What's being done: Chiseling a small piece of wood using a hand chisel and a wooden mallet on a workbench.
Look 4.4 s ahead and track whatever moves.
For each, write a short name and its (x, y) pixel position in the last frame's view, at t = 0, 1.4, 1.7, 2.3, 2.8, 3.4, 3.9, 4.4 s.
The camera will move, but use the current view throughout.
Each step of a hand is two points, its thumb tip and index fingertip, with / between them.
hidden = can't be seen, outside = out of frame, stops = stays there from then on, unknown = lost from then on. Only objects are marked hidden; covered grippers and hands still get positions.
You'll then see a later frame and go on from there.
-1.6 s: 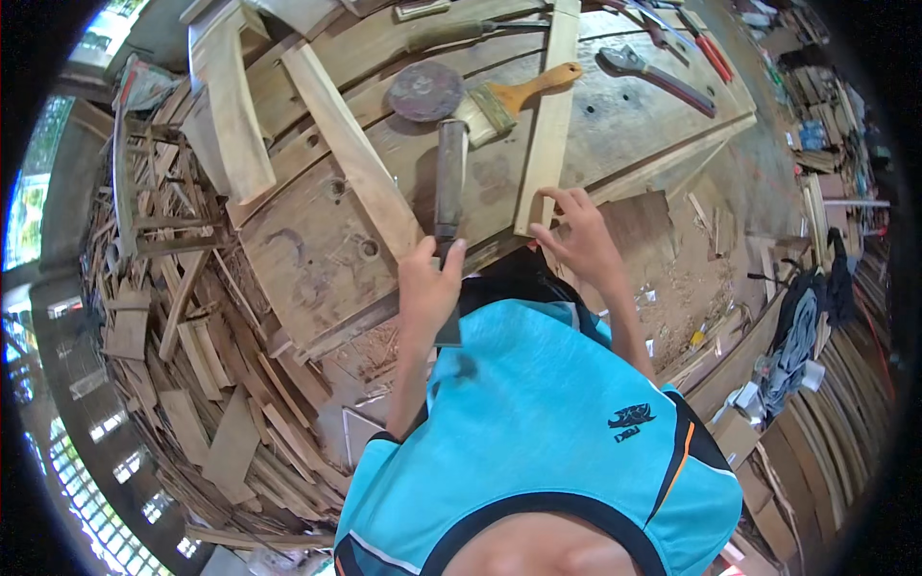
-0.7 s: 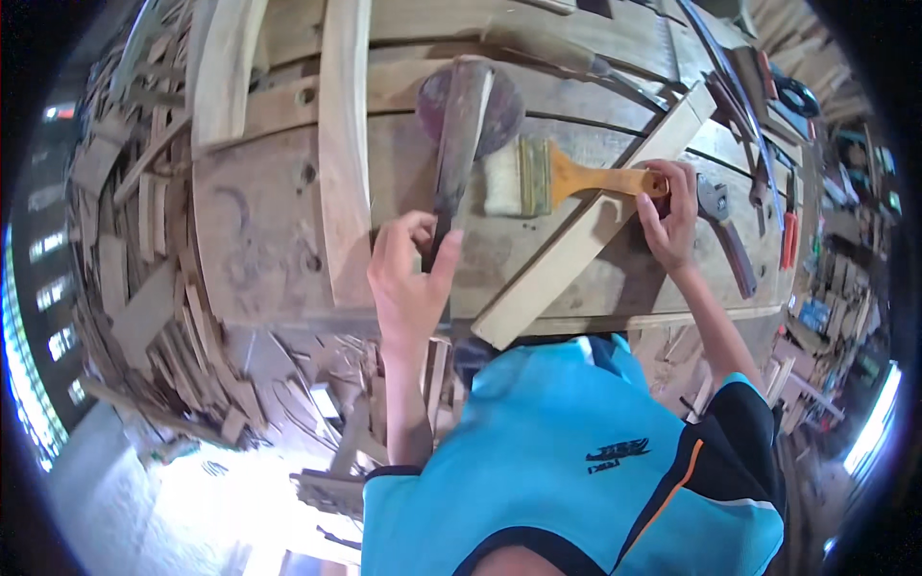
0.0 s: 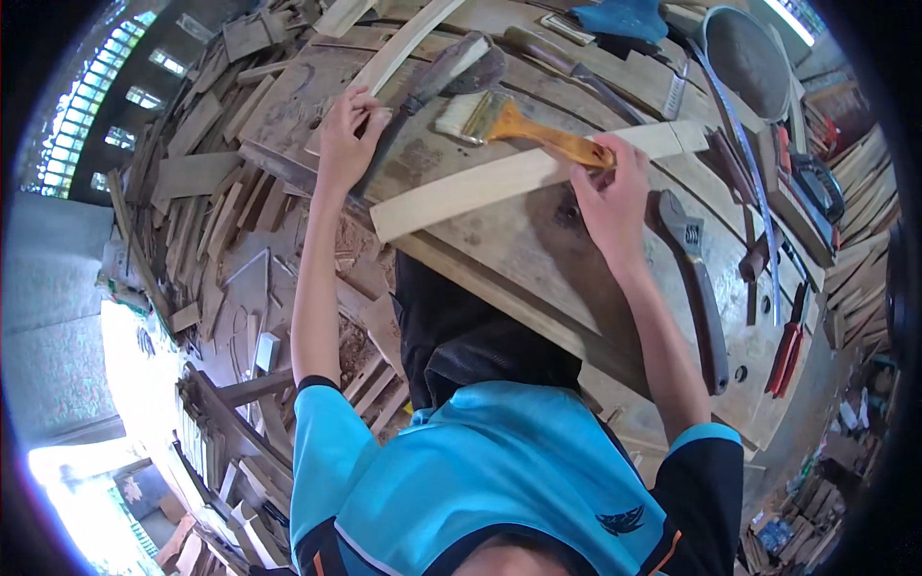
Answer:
wide chisel with a thick wooden handle: (405, 109) (465, 87) (506, 114) (707, 201) (779, 273) (813, 261) (701, 126) (609, 109)
pale wooden strip with a marked end: (533, 170) (533, 170) (533, 170) (533, 170) (543, 166) (532, 196) stops
orange-handled paintbrush: (519, 128) (557, 138) stops
left hand: (379, 112)/(370, 89) (476, 59)/(494, 81) (520, 87)/(529, 112) (673, 234)/(657, 199) (619, 173)/(625, 142) (570, 229)/(591, 202) (646, 148)/(650, 84) (636, 82)/(621, 44)
right hand: (579, 167)/(600, 138) (511, 293)/(531, 204) (547, 261)/(552, 227) (725, 174)/(705, 150) (790, 245)/(790, 256) (814, 226)/(826, 222) (659, 110)/(667, 91) (661, 188)/(678, 130)

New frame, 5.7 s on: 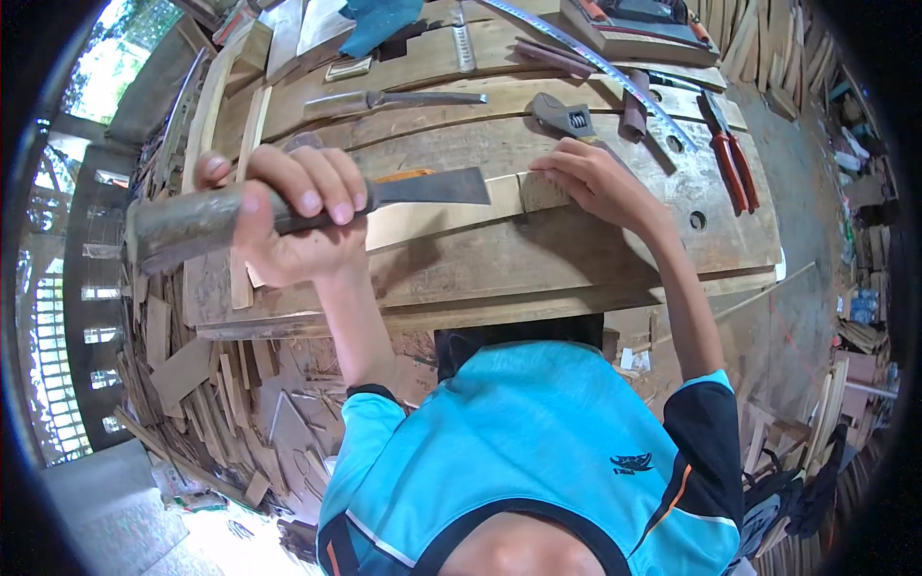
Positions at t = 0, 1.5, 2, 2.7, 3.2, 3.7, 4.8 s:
wide chisel with a thick wooden handle: (310, 209) (382, 184) (404, 178) (490, 82) (576, 88) (589, 95) (615, 121)
pale wooden strip with a marked end: (411, 219) (425, 249) (424, 246) (421, 247) (409, 258) (410, 256) (424, 261)
left hand: (237, 197)/(212, 151) (369, 156)/(332, 115) (372, 146)/(329, 109) (475, 36)/outside (646, 94)/(616, 18) (658, 112)/(628, 29) (676, 142)/(662, 71)
right hand: (554, 178)/(537, 168) (558, 227)/(547, 182) (554, 226)/(544, 183) (559, 226)/(549, 181) (560, 225)/(557, 181) (559, 225)/(553, 180) (546, 232)/(551, 189)

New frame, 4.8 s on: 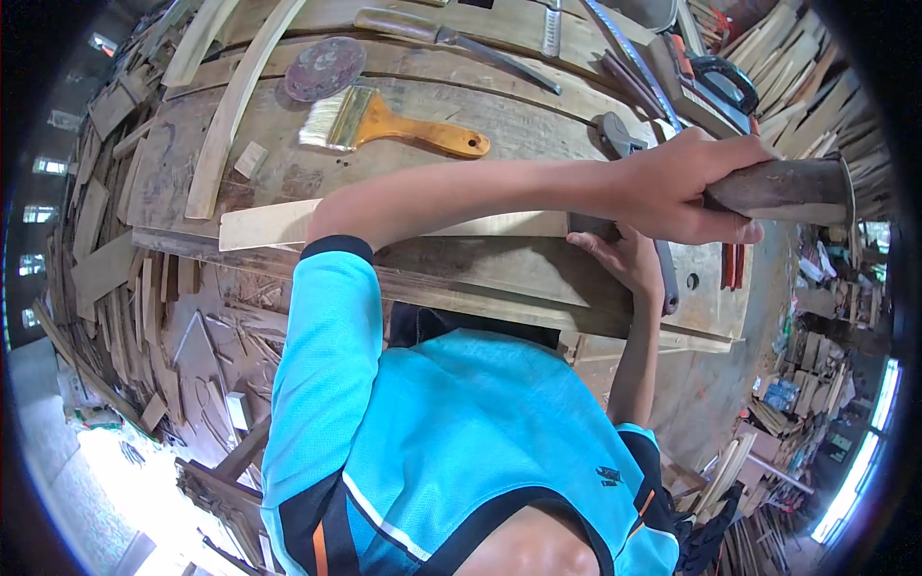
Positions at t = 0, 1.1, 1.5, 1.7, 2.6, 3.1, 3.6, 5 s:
wide chisel with a thick wooden handle: (713, 194) (702, 182) (698, 182) (705, 182) (708, 187) (710, 192) (714, 196) (709, 180)
adjustable wrench: (648, 202) (648, 202) (654, 278) (709, 279) (851, 389) (860, 349) (856, 392) (688, 315)
left hand: (753, 239)/(772, 185) (740, 238)/(762, 168) (729, 226)/(755, 145) (730, 221)/(754, 141) (729, 226)/(763, 158) (741, 238)/(772, 172) (745, 239)/(772, 182) (748, 220)/(759, 202)
right hand: (569, 242)/(586, 204) (602, 243)/(615, 221) (640, 233)/(660, 220) (698, 259)/(707, 246) (878, 303)/(866, 279) (857, 365)/(833, 394) (854, 349)/(840, 351) (688, 307)/(687, 295)

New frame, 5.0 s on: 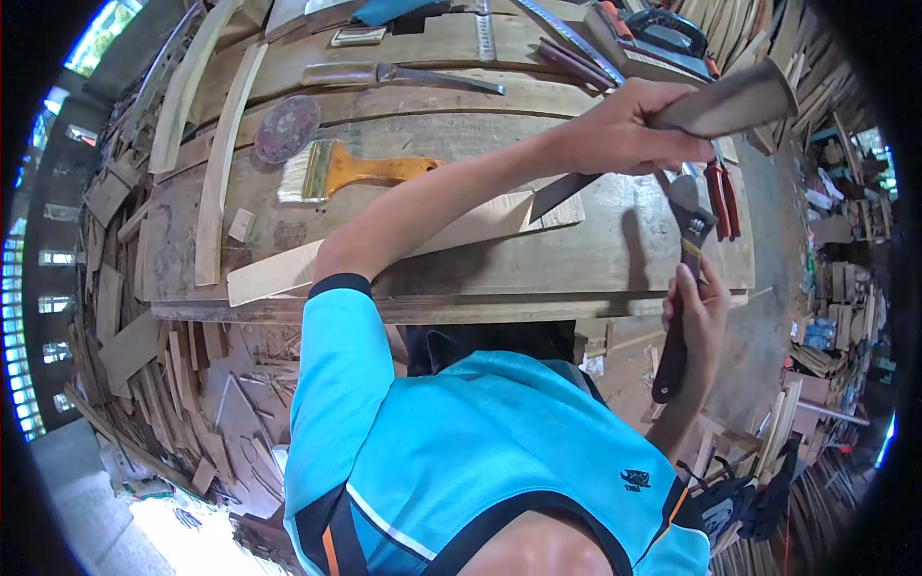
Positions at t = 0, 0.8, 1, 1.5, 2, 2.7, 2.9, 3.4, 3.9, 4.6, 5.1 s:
wide chisel with a thick wooden handle: (655, 132) (404, 136) (442, 116) (422, 153) (419, 155) (487, 119) (468, 112) (548, 141) (391, 190) (468, 193) (583, 234)
pale wooden strip with a marked end: (418, 242) (418, 242) (418, 242) (418, 242) (418, 242) (418, 242) (418, 242) (418, 242) (418, 242) (418, 242) (394, 239)
adjustable wrench: (687, 276) (649, 272) (650, 272) (650, 273) (650, 273) hidden (687, 12) outside (658, 191) (657, 199) (635, 193)
left hand: (706, 159)/(715, 137) (385, 69)/(359, 73) (420, 61)/(378, 39) (396, 107)/(348, 86) (400, 112)/(345, 98) (534, 112)/(477, 93) (515, 102)/(463, 88) (585, 138)/(516, 81) (400, 170)/(387, 167) (406, 195)/(431, 191) (445, 275)/(423, 225)
right hand: (685, 268)/(682, 256) (646, 253)/(641, 248) stops

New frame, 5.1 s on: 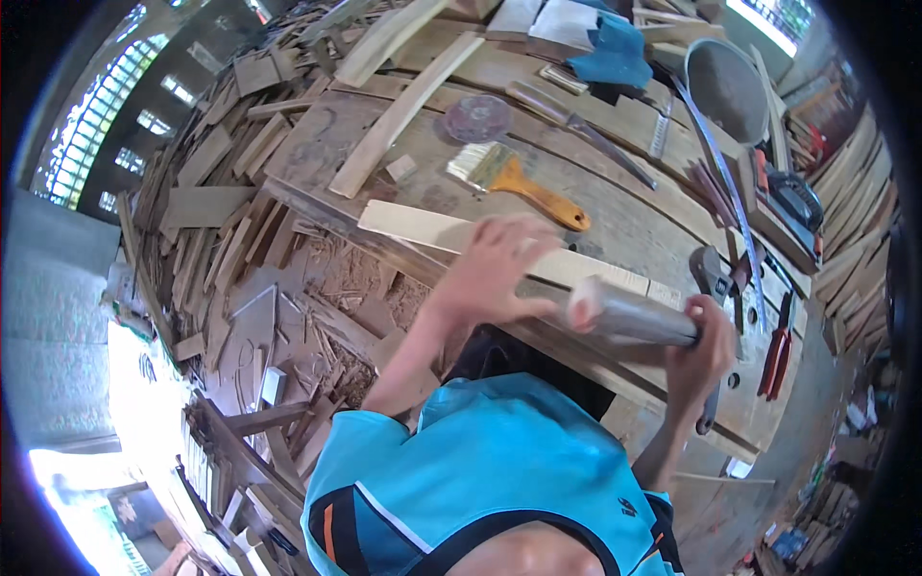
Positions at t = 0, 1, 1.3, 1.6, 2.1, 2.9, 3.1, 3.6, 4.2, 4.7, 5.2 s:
wide chisel with a thick wooden handle: (666, 327) (755, 339) (747, 339) (764, 361) (765, 348) (759, 333) (761, 338) (761, 327) (755, 312) stops
pale wooden strip with a marked end: (519, 255) (395, 117) stops
small wooden block: (401, 168) (403, 170) (548, 259) (631, 303) (634, 320) (625, 281) (618, 298) (635, 304) stops
left hand: (551, 302)/(559, 254) (414, 171)/(395, 156) (547, 270)/(551, 241) (617, 330)/(651, 294) (617, 343)/(640, 302) (608, 281)/(611, 273) (622, 312)/(630, 271) (636, 329)/(655, 295) (628, 323)/(642, 290) stops
right hand: (686, 327)/(695, 302) (775, 331)/(760, 295) (774, 325)/(763, 308) (794, 355)/(782, 329) (778, 335)/(771, 309) (785, 309)/(788, 287) (789, 315)/(800, 292) (792, 308)/(794, 272) (784, 316)/(784, 264) (774, 312)/(777, 261) (772, 314)/(775, 261)

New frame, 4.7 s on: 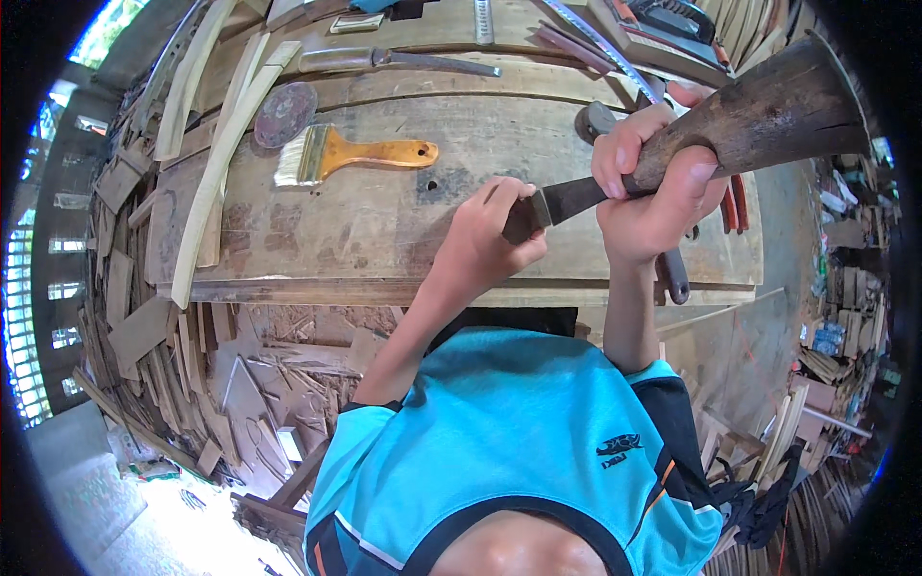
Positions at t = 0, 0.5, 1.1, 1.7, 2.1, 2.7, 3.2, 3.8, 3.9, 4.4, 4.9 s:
wide chisel with a thick wooden handle: (666, 161) (663, 161) (660, 163) (659, 167) (668, 154) (711, 149) (709, 141) (681, 166) (681, 162) (674, 145) (671, 148)
small wooden block: (527, 216) (527, 215) (528, 215) (529, 215) (532, 212) (553, 192) (558, 194) (545, 198) stops
left hand: (539, 234)/(531, 191) (538, 234)/(533, 193) (538, 234)/(536, 191) (539, 232)/(535, 193) (543, 230)/(536, 200) (553, 219)/(545, 191) (559, 222)/(551, 189) (556, 222)/(547, 194) (557, 220)/(547, 195) (555, 216)/(552, 188) (560, 220)/(553, 181)
right hand: (699, 155)/(675, 85) (697, 159)/(671, 85) (694, 161)/(669, 84) (690, 183)/(656, 102) (703, 156)/(662, 100) (758, 161)/(702, 103) (778, 152)/(695, 123) (720, 194)/(675, 126) (712, 179)/(670, 124) (711, 140)/(667, 101) (696, 139)/(658, 108)

